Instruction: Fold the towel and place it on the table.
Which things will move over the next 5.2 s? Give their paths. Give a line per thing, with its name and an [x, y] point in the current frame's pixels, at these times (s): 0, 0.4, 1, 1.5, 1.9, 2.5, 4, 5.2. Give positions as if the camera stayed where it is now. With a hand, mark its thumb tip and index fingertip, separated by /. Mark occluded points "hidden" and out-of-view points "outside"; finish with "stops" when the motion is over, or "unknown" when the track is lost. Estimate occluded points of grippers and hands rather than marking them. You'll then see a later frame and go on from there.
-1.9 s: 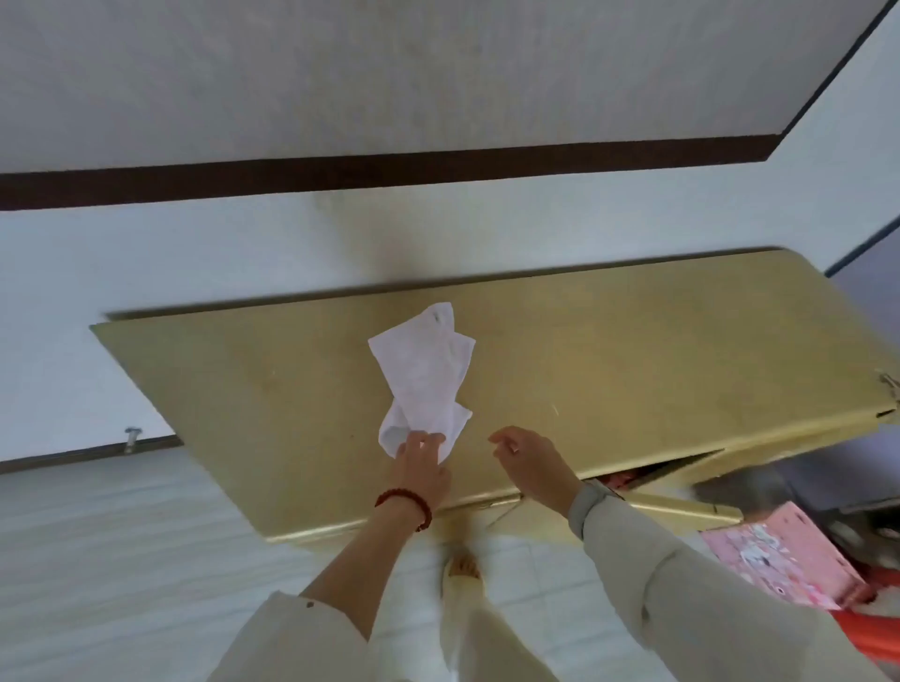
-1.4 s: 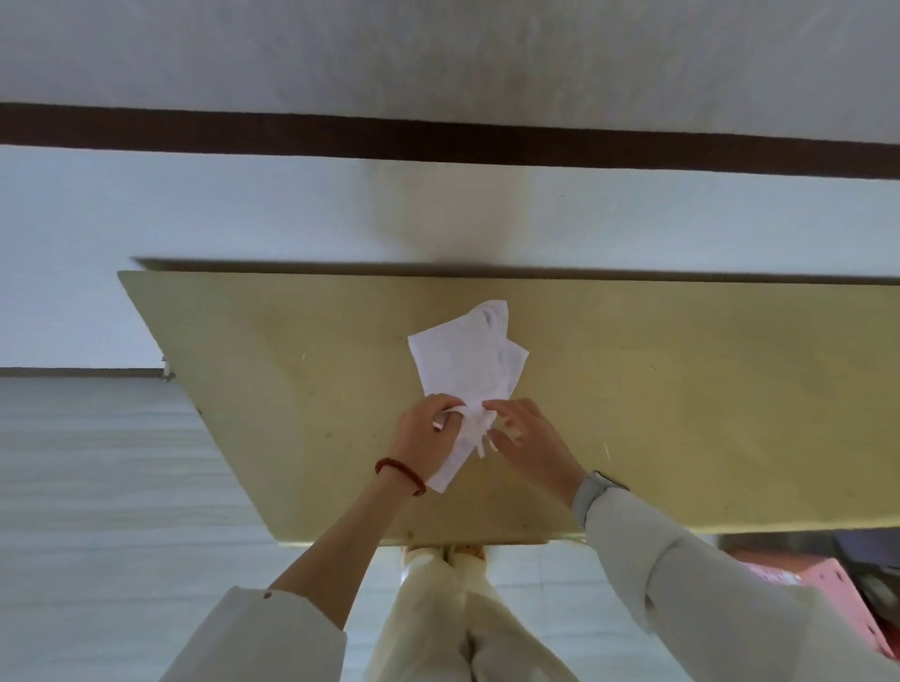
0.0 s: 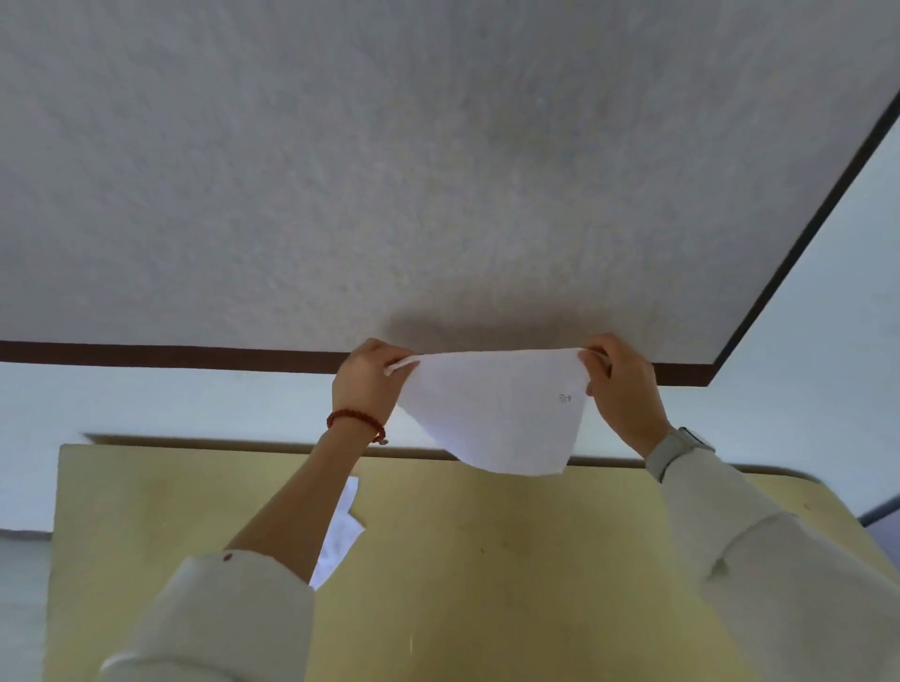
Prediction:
white towel: [498, 408] [499, 476] [493, 621] [489, 603] [490, 604] [490, 603] [489, 599] [468, 604]
left hand: [410, 360]/[411, 357] [415, 495]/[422, 486] [428, 643]/[405, 663] [415, 570]/[409, 584] [414, 554]/[416, 556] [419, 554]/[409, 547] [464, 564]/[472, 553] [464, 580]/[463, 558]
right hand: [586, 348]/[580, 354] [590, 495]/[581, 493] [584, 630]/[569, 625] [562, 559]/[550, 554] [567, 563]/[555, 559] [564, 559]/[557, 551] [513, 570]/[500, 556] [517, 625]/[525, 644]

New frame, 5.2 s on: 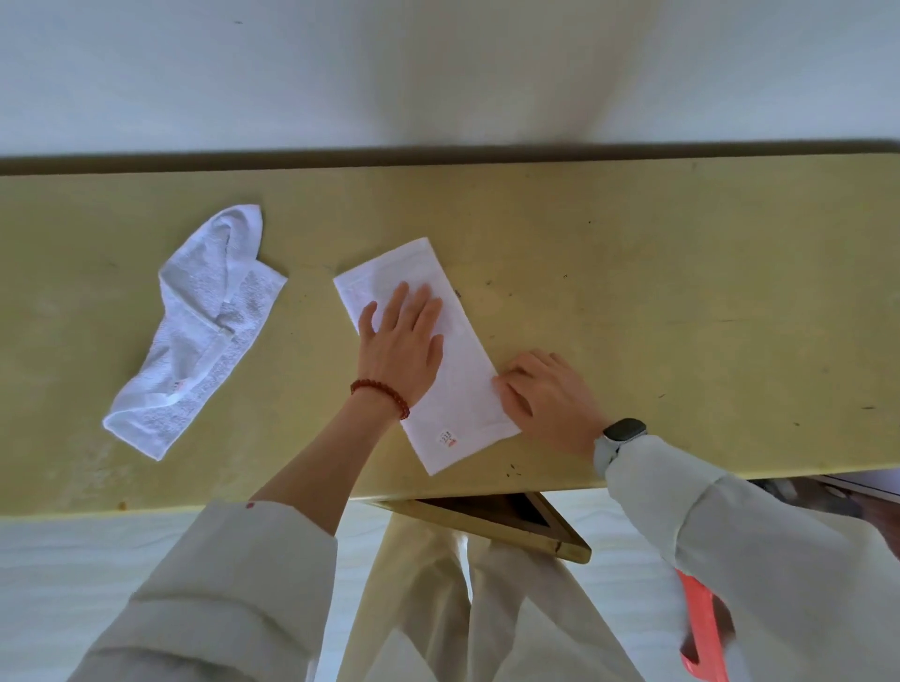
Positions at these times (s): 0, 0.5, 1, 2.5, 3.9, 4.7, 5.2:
white towel: [439, 360] [434, 353] [436, 357] [427, 324] [425, 328] [446, 329] [459, 328]
left hand: [432, 334]/[430, 305] [369, 316]/[361, 289] [361, 302]/[355, 285] [389, 374]/[398, 373] [416, 336]/[403, 287] [434, 389]/[439, 372] [425, 383]/[426, 355]
right hand: [501, 380]/[509, 392] [421, 238]/[415, 223] [423, 245]/[420, 243] [483, 357]/[472, 348] [433, 333]/[435, 295] [500, 301]/[468, 282] [496, 343]/[498, 360]

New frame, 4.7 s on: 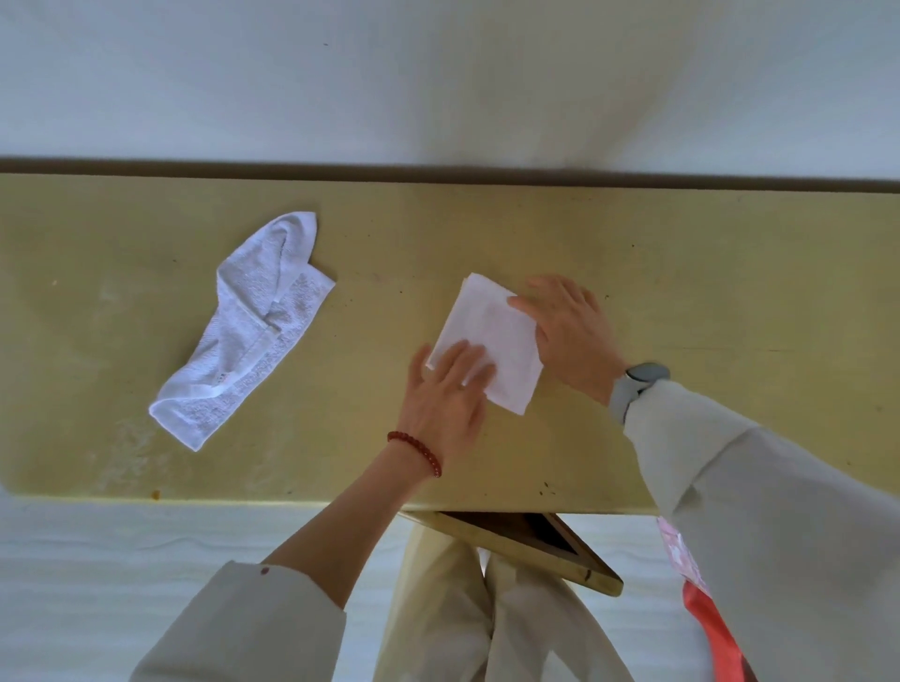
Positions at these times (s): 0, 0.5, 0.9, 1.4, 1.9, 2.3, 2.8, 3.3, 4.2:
white towel: [488, 342] [500, 342] [484, 339] [404, 392] outside outside hidden hidden hidden
left hand: [473, 400]/[477, 385] [463, 393]/[465, 367] [442, 349]/[442, 322] [347, 396]/[357, 390] outside outside unknown
right hand: [545, 316]/[513, 296] [537, 359]/[537, 377] [509, 334]/[517, 335] [434, 357]/[434, 341] outside outside unknown

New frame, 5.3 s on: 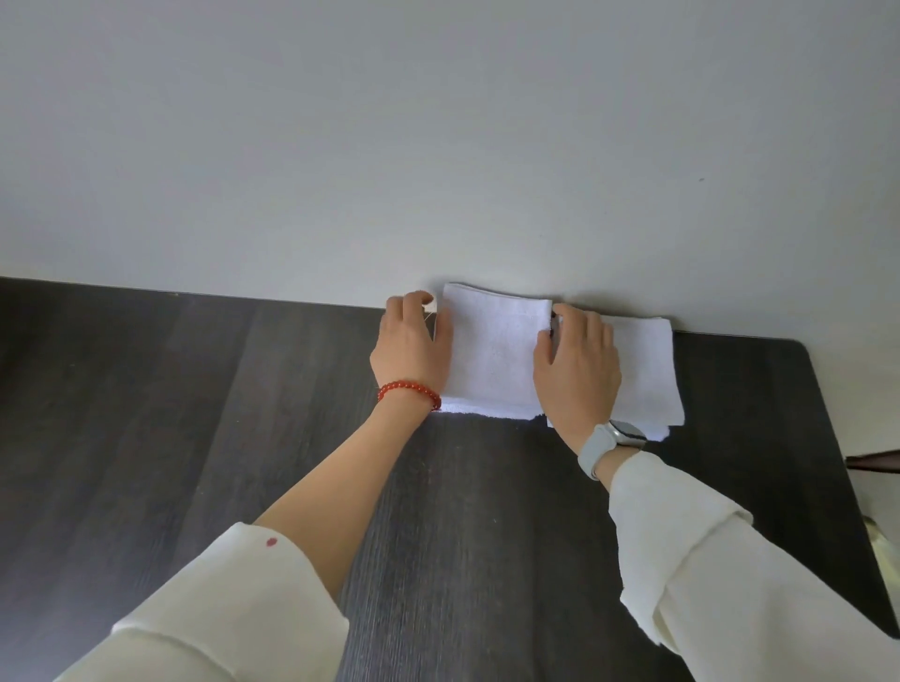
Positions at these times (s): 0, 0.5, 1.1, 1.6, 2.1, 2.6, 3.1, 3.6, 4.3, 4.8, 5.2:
left hand: [437, 306]/[428, 297] [456, 342]/[450, 288] outside unknown
right hand: [547, 330]/[554, 310] [525, 350]/[525, 305] outside unknown

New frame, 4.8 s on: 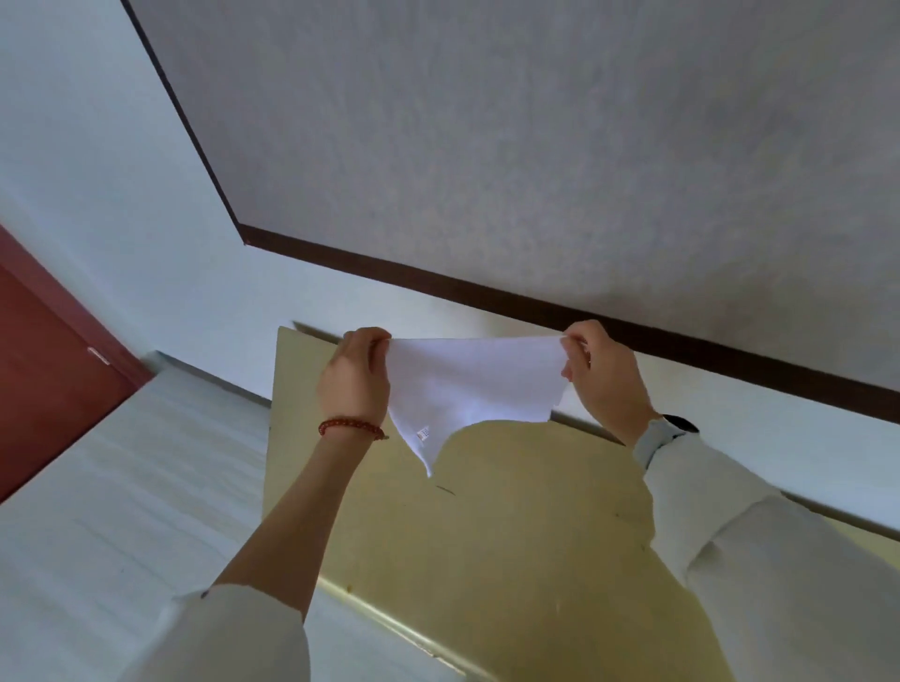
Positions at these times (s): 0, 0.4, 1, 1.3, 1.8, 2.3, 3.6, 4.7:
white towel: [471, 382] [484, 447] [520, 574] [520, 564] [519, 562] [520, 563] [520, 560] [500, 575]
left hand: [372, 339]/[381, 332] [408, 476]/[414, 478] [444, 543]/[442, 540] [448, 509]/[450, 507] [445, 501]/[445, 502] [446, 506]/[445, 508] [490, 508]/[498, 507] [461, 534]/[466, 512]
right hand: [567, 333]/[565, 338] [583, 482]/[573, 477] [604, 555]/[594, 556] [602, 527]/[593, 525] [599, 523]/[593, 522] [599, 523]/[592, 520] [541, 510]/[536, 516] [554, 589]/[555, 575]

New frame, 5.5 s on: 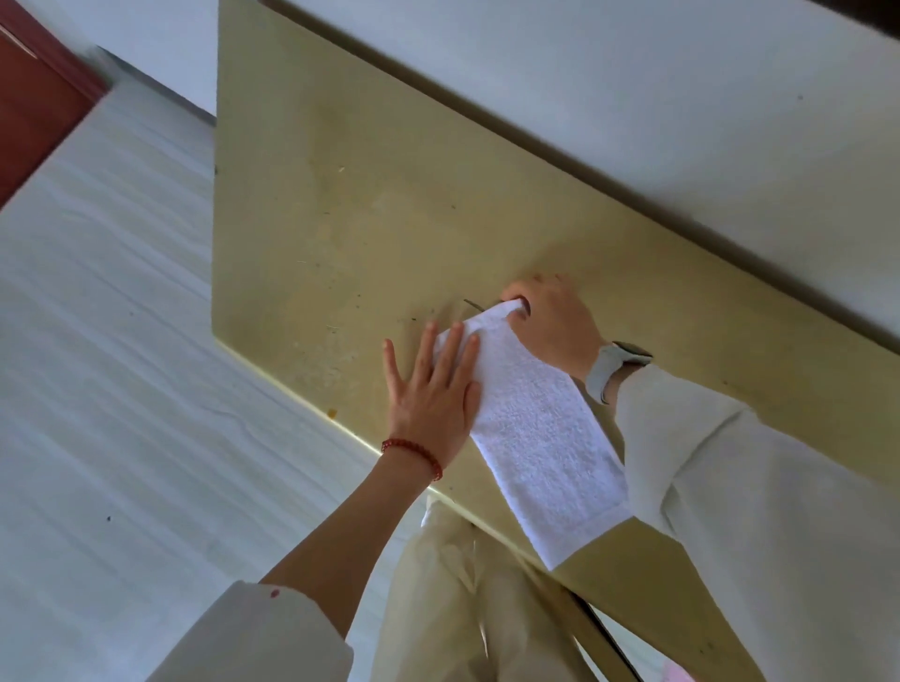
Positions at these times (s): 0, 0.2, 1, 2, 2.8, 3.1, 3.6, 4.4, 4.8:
white towel: [534, 429] [540, 432] [543, 365] [551, 387] [543, 389] stops
left hand: [468, 370]/[465, 338] [468, 370]/[463, 341] [480, 291]/[488, 293] [512, 413]/[535, 407] [495, 441]/[517, 424] [491, 441]/[512, 425] [474, 389]/[480, 365] [467, 349]/[475, 348] [483, 342]/[479, 332]
right hand: [521, 305]/[508, 293] [514, 293]/[512, 302] [585, 274]/[572, 272] [616, 428]/[603, 419] [609, 439]/[588, 427] [605, 442]/[583, 429] [535, 430]/[522, 395] [521, 435]/[512, 391] [521, 433]/[512, 391]

